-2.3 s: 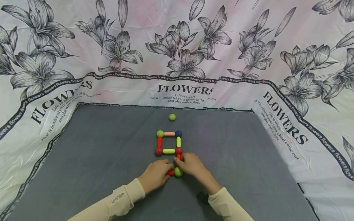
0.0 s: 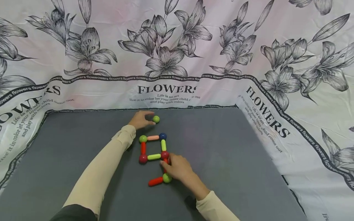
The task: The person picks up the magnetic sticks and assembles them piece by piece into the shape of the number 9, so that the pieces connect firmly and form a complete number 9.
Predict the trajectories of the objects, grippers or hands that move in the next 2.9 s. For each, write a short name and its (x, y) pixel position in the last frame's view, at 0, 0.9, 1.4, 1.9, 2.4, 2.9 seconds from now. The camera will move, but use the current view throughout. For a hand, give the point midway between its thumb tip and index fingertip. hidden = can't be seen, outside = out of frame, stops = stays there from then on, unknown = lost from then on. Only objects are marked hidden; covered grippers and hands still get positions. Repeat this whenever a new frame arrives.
green magnetic ball: (156, 119) (159, 121) (139, 129) (131, 168) (139, 181) (142, 180)
left hand: (158, 118) (162, 119) (144, 128) (138, 166) (146, 177) (149, 176)
right hand: (168, 164) (168, 164) (162, 168) (159, 180) (157, 177) (157, 177)

